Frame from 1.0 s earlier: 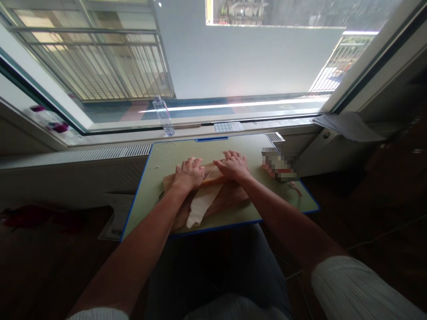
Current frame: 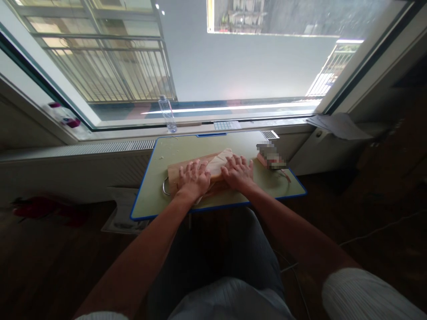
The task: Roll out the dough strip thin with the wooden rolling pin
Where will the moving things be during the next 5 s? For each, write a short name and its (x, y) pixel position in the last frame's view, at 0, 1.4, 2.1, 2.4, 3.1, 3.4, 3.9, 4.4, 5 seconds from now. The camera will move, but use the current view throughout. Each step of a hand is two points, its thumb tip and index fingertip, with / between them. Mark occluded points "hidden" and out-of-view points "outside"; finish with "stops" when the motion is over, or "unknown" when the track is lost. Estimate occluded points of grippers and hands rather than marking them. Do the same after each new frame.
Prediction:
wooden rolling pin: (216, 179) (209, 167) (212, 172) (209, 170) (203, 168) (201, 167) (202, 166) (209, 168) (221, 160)
left hand: (208, 171)/(206, 163) (199, 145)/(198, 146) (204, 162)/(203, 162) (202, 165)/(200, 163) (196, 158)/(196, 156) (195, 156)/(195, 154) (197, 155)/(195, 154) (200, 170)/(203, 164) (205, 192)/(206, 183)
right hand: (223, 167)/(227, 156) (215, 146)/(223, 143) (219, 156)/(223, 152) (212, 156)/(216, 151) (204, 149)/(209, 145) (201, 147)/(207, 145) (202, 149)/(208, 145) (217, 170)/(220, 168) (229, 166)/(232, 166)

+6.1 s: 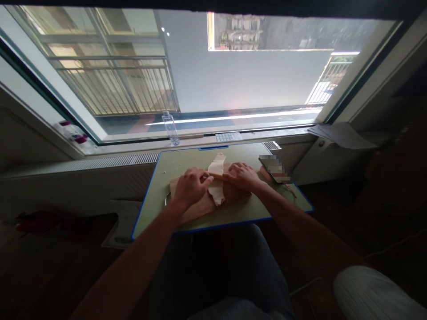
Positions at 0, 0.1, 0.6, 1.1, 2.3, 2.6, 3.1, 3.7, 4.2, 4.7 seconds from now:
wooden rolling pin: (220, 177) (217, 177) (217, 179) (218, 180) (217, 187) (216, 183) (216, 185) (218, 189) (216, 182) (214, 178)
left hand: (211, 179)/(209, 179) (208, 167)/(206, 165) (209, 168)/(207, 167) (213, 165)/(207, 160) (208, 171)/(208, 165) (205, 160)/(206, 158) (207, 164)/(207, 164) (205, 182)/(205, 179) (202, 171)/(202, 169) (201, 162)/(201, 163)
right hand: (225, 176)/(229, 173) (224, 172)/(227, 169) (223, 168)/(229, 162) (228, 169)/(233, 161) (228, 176)/(233, 170) (226, 168)/(231, 162) (227, 171)/(233, 164) (231, 179)/(236, 172) (226, 169)/(230, 162) (221, 160)/(229, 155)

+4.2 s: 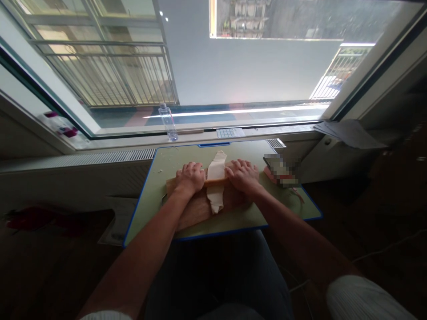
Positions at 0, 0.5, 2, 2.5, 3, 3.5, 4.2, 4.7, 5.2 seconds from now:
wooden rolling pin: (216, 182) (214, 177) (215, 178) (214, 173) (214, 177) (216, 184) (215, 176) stops
left hand: (201, 170)/(202, 168) (201, 160)/(200, 161) (204, 161)/(203, 159) (202, 151)/(201, 151) (204, 158)/(203, 159) (205, 172)/(203, 170) (208, 160)/(206, 160) (206, 151)/(204, 154) (207, 156)/(205, 158)
right hand: (227, 168)/(232, 161) (222, 158)/(230, 153) (225, 162)/(231, 156) (224, 156)/(232, 151) (225, 159)/(232, 155) (231, 174)/(234, 169) (226, 161)/(231, 158) (223, 153)/(230, 152) (223, 158)/(230, 155)

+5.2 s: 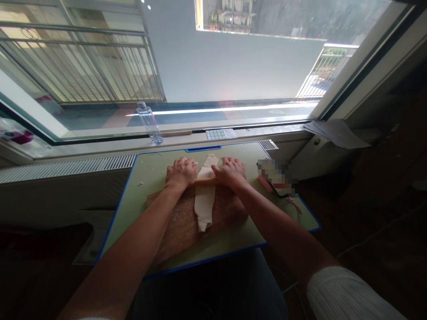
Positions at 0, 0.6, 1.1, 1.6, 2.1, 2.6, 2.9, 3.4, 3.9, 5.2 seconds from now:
wooden rolling pin: (206, 182) (208, 195) (216, 185) (217, 187) (215, 187) (202, 204) (202, 199) (202, 195) (201, 189) (203, 184)
pale dough strip: (206, 193) (206, 193) (205, 192) (203, 193) (204, 204) (209, 213) stops
left hand: (196, 163)/(194, 164) (197, 192)/(196, 184) (207, 231)/(209, 216) (197, 224)/(197, 223) (207, 255)/(210, 257) (202, 219)/(199, 213) (185, 194)/(186, 187) (186, 184)/(186, 176) (185, 173)/(185, 173) (191, 172)/(189, 175)
right hand: (214, 165)/(221, 160) (218, 199)/(219, 190) (228, 194)/(229, 189) (229, 195)/(230, 192) (227, 196)/(229, 193) (217, 204)/(217, 197) (219, 185)/(221, 182) (214, 177)/(216, 169) (209, 170)/(215, 169) (206, 168)/(216, 168)

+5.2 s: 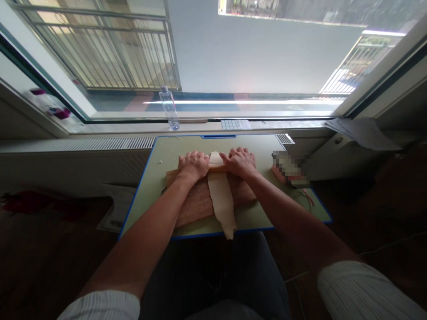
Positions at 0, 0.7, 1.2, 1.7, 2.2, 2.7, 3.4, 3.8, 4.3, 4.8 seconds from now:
wooden rolling pin: (216, 169) (216, 167) (218, 176) (217, 175) (216, 167) (215, 164) (220, 181) (219, 193) (219, 181) (219, 178)
left hand: (206, 156)/(203, 159) (206, 155)/(205, 154) (208, 168)/(206, 160) (208, 169)/(205, 161) (208, 154)/(207, 147) (207, 148)/(206, 143) (211, 181)/(208, 169) (209, 179)/(207, 170) (211, 164)/(209, 157) (211, 160)/(209, 155)
right hand: (221, 153)/(230, 156) (219, 150)/(229, 148) (227, 165)/(234, 158) (226, 165)/(233, 160) (220, 150)/(228, 145) (219, 143)/(228, 144) (228, 177)/(233, 168) (225, 178)/(231, 166) (221, 161)/(228, 157) (223, 153)/(231, 153)

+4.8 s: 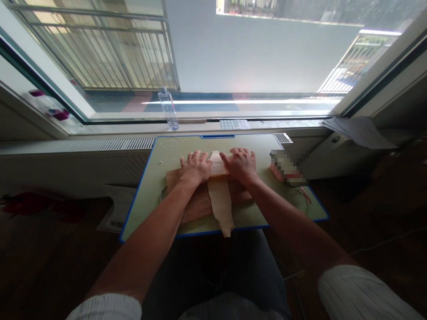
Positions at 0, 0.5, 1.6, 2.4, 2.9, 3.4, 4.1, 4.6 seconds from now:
wooden rolling pin: (218, 178) (218, 185) (218, 174) (217, 177) (217, 179) (216, 169) (216, 164) (217, 172)
left hand: (210, 160)/(208, 155) (210, 176)/(207, 166) (211, 158)/(211, 151) (211, 166)/(210, 158) (211, 177)/(209, 165) (209, 158)/(209, 151) (210, 150)/(209, 146) (210, 163)/(209, 154)
right hand: (222, 152)/(230, 153) (225, 175)/(231, 167) (218, 156)/(222, 150) (223, 165)/(225, 156) (223, 169)/(227, 161) (222, 154)/(223, 150) (221, 144)/(225, 144) (224, 160)/(228, 152)

